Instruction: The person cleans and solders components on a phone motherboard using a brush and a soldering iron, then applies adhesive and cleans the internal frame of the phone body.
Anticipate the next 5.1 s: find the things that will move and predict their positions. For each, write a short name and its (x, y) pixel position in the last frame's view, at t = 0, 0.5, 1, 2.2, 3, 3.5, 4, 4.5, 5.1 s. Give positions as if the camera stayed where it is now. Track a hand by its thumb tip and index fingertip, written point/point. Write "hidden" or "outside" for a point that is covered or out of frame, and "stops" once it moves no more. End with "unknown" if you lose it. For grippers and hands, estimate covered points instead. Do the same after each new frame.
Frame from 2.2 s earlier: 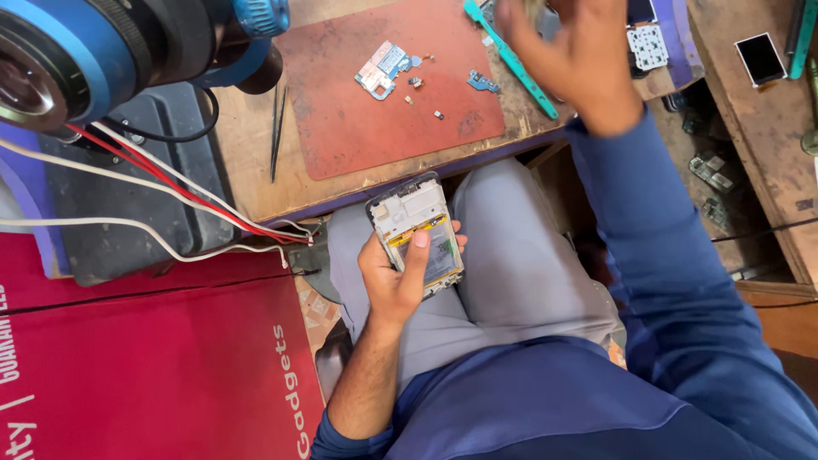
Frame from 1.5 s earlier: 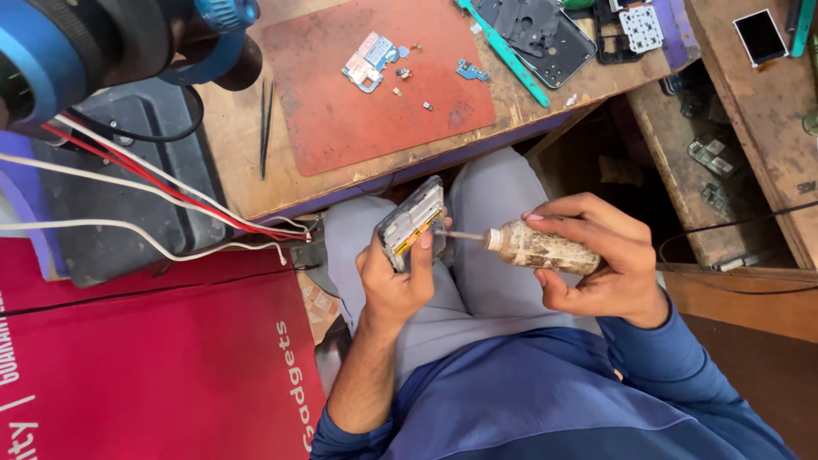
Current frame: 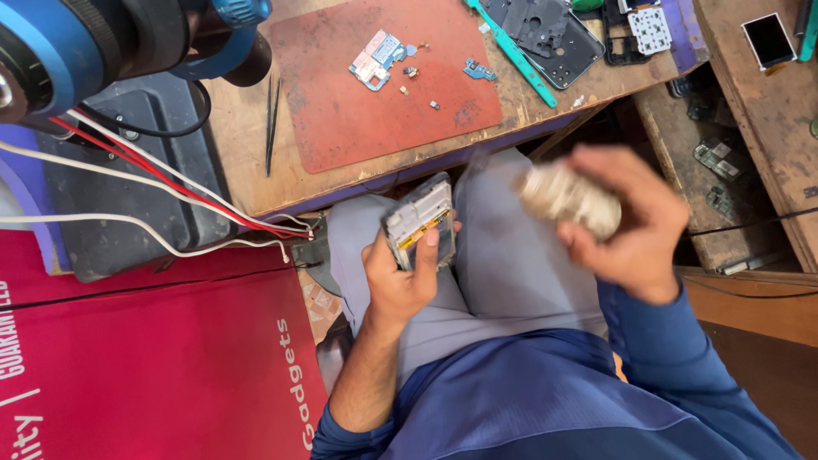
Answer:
opened phone body with battery: (421, 225) (407, 225) (407, 227) (410, 227) (404, 224) (395, 220) (428, 228) (426, 235) (401, 229)
teal toothbrush: (510, 50) (510, 50) (508, 48) (465, 244) (466, 237) (475, 247) (477, 200) (494, 163) (498, 110)
left hand: (431, 230)/(429, 207) (413, 223)/(419, 202) (413, 222)/(418, 200) (415, 234)/(409, 202) (402, 239)/(398, 197) (388, 226)/(392, 189) (431, 235)/(434, 213) (447, 223)/(446, 208) (423, 208)/(422, 198)

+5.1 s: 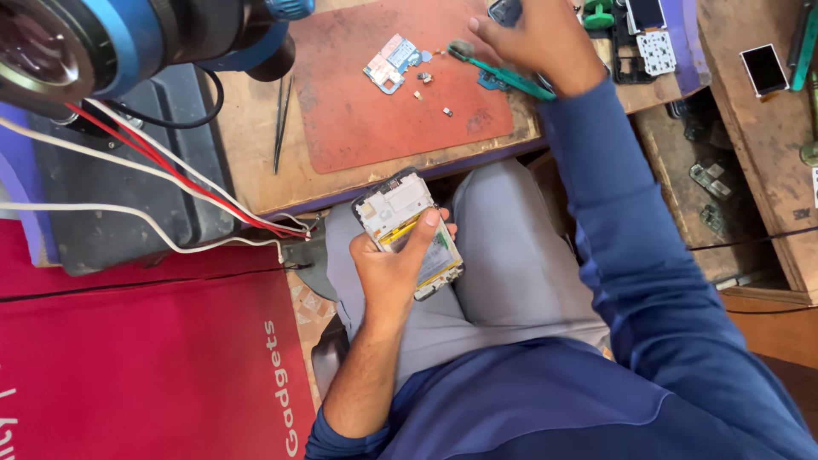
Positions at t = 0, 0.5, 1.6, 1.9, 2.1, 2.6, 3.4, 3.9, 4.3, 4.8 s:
opened phone body with battery: (408, 234) (396, 228) (401, 220) (400, 218) (403, 217) (405, 218) (405, 219) (399, 229) stops
teal toothbrush: (511, 123) (516, 78) (516, 78) (516, 78) (516, 78) (516, 78) (516, 78) (516, 78) (516, 78) (510, 45)
left hand: (431, 214)/(430, 204) (421, 215)/(417, 204) (419, 212)/(410, 213) (418, 211)/(409, 213) (419, 211)/(409, 211) (423, 211)/(411, 208) (421, 211)/(411, 206) (426, 217)/(420, 209) stops

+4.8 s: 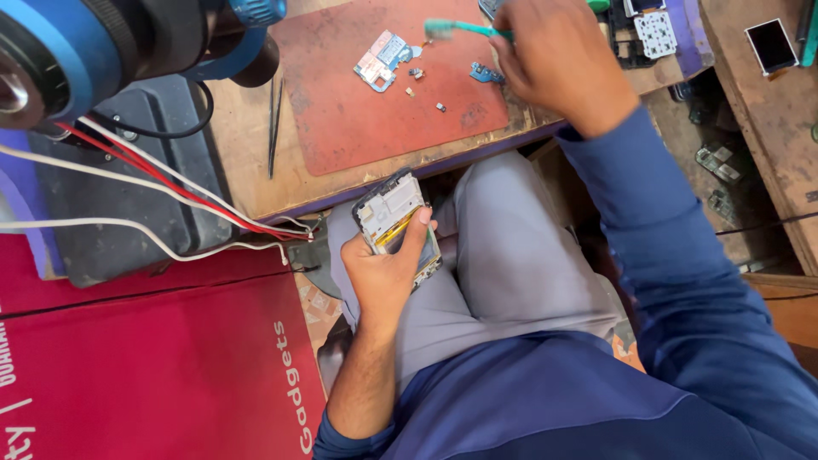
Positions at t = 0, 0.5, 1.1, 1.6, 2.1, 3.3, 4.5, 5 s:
opened phone body with battery: (397, 226) (401, 235) (413, 248) (415, 247) (419, 245) (402, 218) (441, 244) (438, 246)
teal toothbrush: (498, 34) (517, 181) (512, 200) (514, 206) (538, 196) (502, 236) hidden (500, 43)
left hand: (423, 214)/(419, 205) (426, 218)/(423, 207) (427, 230)/(431, 222) (429, 232)/(431, 225) (442, 234)/(440, 222) (375, 220)/(379, 172) (414, 204)/(450, 201) (409, 219)/(435, 196)
right hand: (499, 44)/(510, 33) (515, 189)/(528, 181) (505, 208)/(525, 206) (502, 218)/(518, 211) (497, 219)/(492, 204) (474, 259)/(473, 235) unknown

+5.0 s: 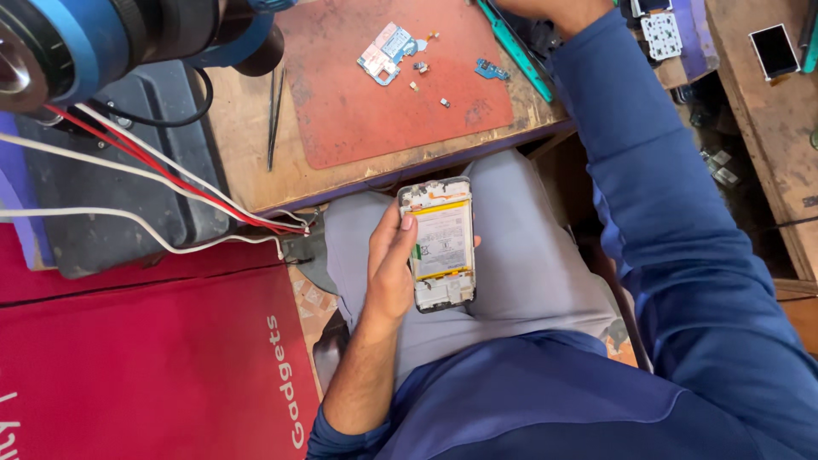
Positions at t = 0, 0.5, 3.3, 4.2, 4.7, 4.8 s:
opened phone body with battery: (438, 244) (443, 247) (442, 249) (457, 265) stops
teal toothbrush: (510, 46) (510, 46) (515, 8) (522, 227) stops
left hand: (410, 217)/(436, 194) (422, 214)/(442, 197) (421, 220)/(437, 195) (445, 234)/(456, 207) stops

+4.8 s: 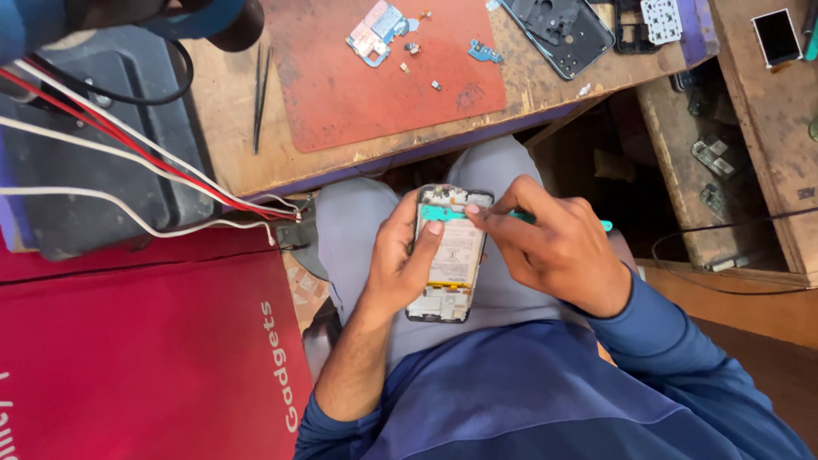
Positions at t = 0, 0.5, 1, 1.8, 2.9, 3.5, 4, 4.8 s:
opened phone body with battery: (450, 254) (448, 255) (443, 255) (444, 251) (451, 253) (452, 259) (431, 248) (436, 262)
teal toothbrush: (516, 218) (520, 221) (536, 226) (535, 225) (519, 235) (552, 204) outside (502, 14)
left hand: (438, 221)/(450, 196) (438, 221)/(450, 199) (433, 221)/(447, 198) (425, 227)/(438, 198) (434, 225)/(447, 193) (442, 220)/(459, 203) (414, 204)/(436, 186) (423, 212)/(438, 191)
right hand: (499, 227)/(477, 215) (501, 229)/(480, 218) (505, 229)/(494, 222) (517, 229)/(521, 191) (488, 237)/(505, 244) (532, 201)/(538, 206) outside (556, 122)/(592, 36)

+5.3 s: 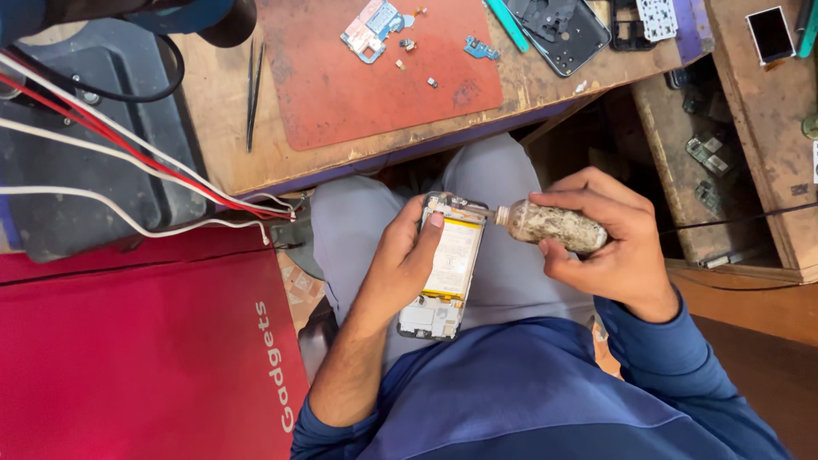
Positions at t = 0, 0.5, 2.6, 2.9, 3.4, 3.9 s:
opened phone body with battery: (444, 266) (443, 263) (425, 253) (432, 269) (446, 295) (448, 296)
teal toothbrush: (501, 14) (501, 14) hidden (504, 166) (522, 200) (532, 207)
left hand: (441, 215)/(455, 205) (440, 213)/(454, 206) (412, 198)/(432, 193) (432, 219)/(453, 216) (466, 252)/(478, 250) (469, 252)/(481, 250)
right hand: (548, 245)/(537, 200) (538, 242)/(533, 194) outside (479, 198)/(501, 176) (493, 235)/(532, 208) (499, 242)/(540, 219)

